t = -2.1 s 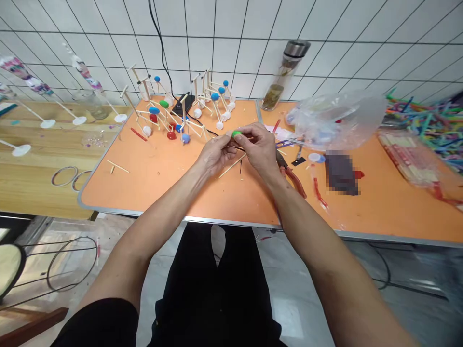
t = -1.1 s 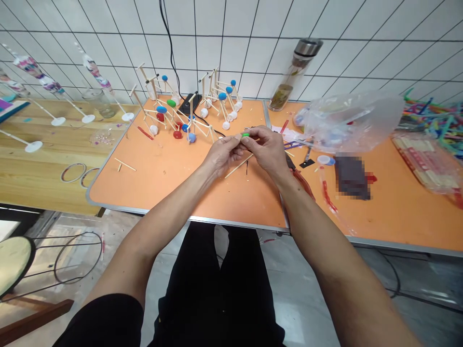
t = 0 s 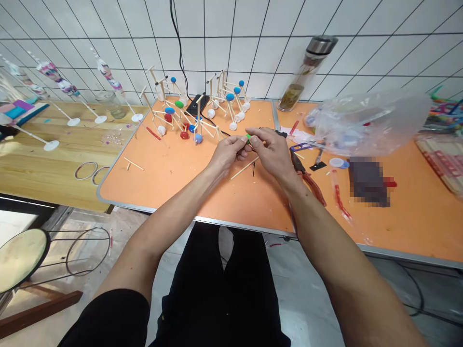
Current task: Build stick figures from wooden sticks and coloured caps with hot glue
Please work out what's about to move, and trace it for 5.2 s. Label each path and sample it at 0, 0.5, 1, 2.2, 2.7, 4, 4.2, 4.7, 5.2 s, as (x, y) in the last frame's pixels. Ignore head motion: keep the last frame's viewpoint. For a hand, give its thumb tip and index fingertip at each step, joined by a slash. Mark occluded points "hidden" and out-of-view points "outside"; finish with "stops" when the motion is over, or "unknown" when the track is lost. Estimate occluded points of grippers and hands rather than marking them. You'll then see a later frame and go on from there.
left hand: (252, 134)/(248, 144) (252, 130)/(248, 143) (251, 130)/(244, 144) (252, 127)/(243, 144) (256, 121)/(251, 144) (256, 130)/(248, 144) (256, 132)/(249, 143) (255, 131)/(248, 142) (250, 139)/(248, 137)
right hand: (248, 136)/(242, 133) (247, 136)/(244, 140) (243, 139)/(240, 142) (242, 141)/(241, 135) (250, 137)/(248, 139) (248, 139)/(247, 138) stops

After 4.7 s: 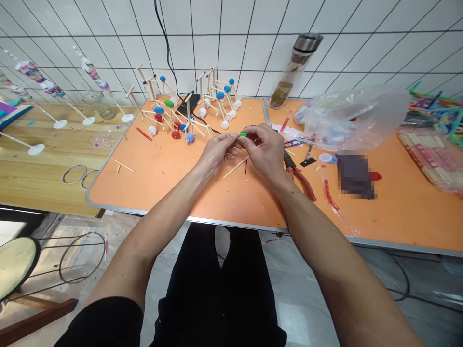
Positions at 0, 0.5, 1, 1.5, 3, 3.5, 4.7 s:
left hand: (245, 130)/(239, 141) (241, 138)/(238, 135) (243, 135)/(238, 134) (240, 133)/(239, 134) (238, 137)/(237, 137) (242, 132)/(236, 133) (239, 128)/(235, 134)
right hand: (238, 135)/(239, 138) (238, 132)/(240, 134) (238, 136)/(239, 130) (236, 134)/(238, 133) (240, 139)/(229, 136) (233, 135)/(233, 131) (231, 138)/(233, 132)

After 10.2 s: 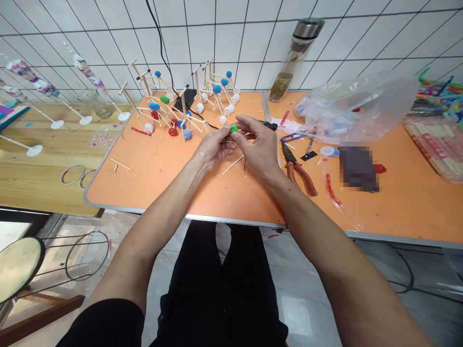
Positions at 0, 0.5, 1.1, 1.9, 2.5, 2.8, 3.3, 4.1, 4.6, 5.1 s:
left hand: (235, 118)/(237, 131) (237, 118)/(239, 130) (240, 120)/(241, 133) (238, 124)/(237, 134) (237, 126)/(235, 135) (240, 126)/(238, 135) (236, 128)/(238, 134) (235, 120)/(235, 133) stops
right hand: (228, 132)/(230, 118) (229, 132)/(230, 126) (235, 137)/(231, 135) (234, 138)/(229, 134) (234, 138)/(231, 136) (236, 139)/(232, 136) (235, 138)/(231, 134) stops

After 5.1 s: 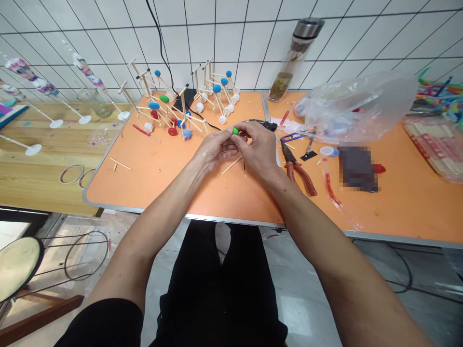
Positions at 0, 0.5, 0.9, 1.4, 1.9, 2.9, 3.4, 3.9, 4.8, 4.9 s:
left hand: (236, 117)/(239, 131) (235, 116)/(240, 130) (238, 119)/(240, 132) (236, 119)/(236, 131) (236, 126)/(235, 131) stops

